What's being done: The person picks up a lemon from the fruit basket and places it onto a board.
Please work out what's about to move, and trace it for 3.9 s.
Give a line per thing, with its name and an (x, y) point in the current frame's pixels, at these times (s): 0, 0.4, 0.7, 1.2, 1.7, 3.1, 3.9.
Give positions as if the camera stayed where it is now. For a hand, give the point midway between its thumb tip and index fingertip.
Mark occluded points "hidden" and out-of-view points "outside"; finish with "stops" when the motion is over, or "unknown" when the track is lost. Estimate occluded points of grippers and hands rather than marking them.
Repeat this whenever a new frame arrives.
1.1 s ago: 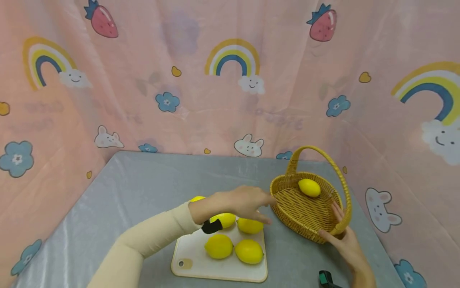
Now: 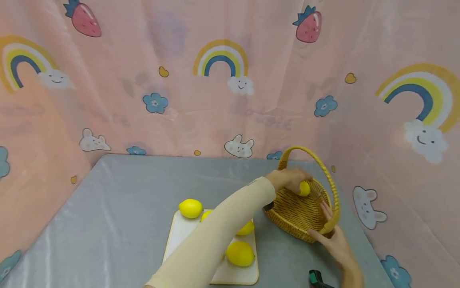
yellow lemon: (302, 189) (303, 189) (296, 194) (291, 205) (291, 204) (177, 249) hidden
left hand: (314, 186) (315, 188) (312, 196) (304, 206) (303, 206) (186, 249) unknown

